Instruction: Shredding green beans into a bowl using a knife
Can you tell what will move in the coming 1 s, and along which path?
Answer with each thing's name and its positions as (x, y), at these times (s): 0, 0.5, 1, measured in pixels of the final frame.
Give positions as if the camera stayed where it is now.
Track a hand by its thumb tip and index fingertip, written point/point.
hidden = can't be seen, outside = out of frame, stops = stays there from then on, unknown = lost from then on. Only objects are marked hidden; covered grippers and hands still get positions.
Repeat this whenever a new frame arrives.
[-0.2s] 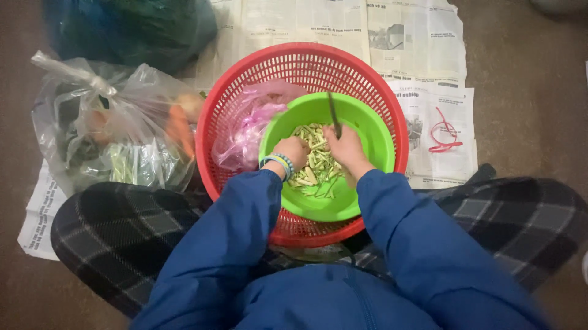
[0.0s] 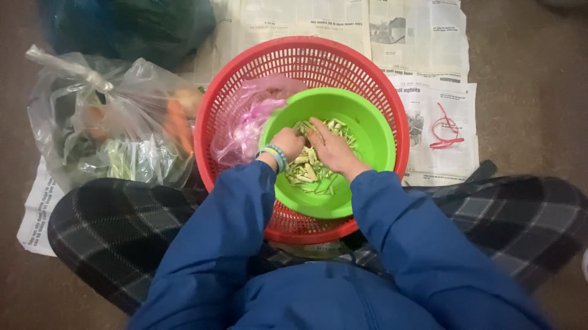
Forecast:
knife: (318, 135) (343, 131) (344, 129)
left hand: (303, 138)/(302, 140) (302, 157)/(301, 155) (313, 174)/(312, 172)
right hand: (307, 130)/(310, 122) (342, 113)/(342, 121) (339, 114)/(335, 127)

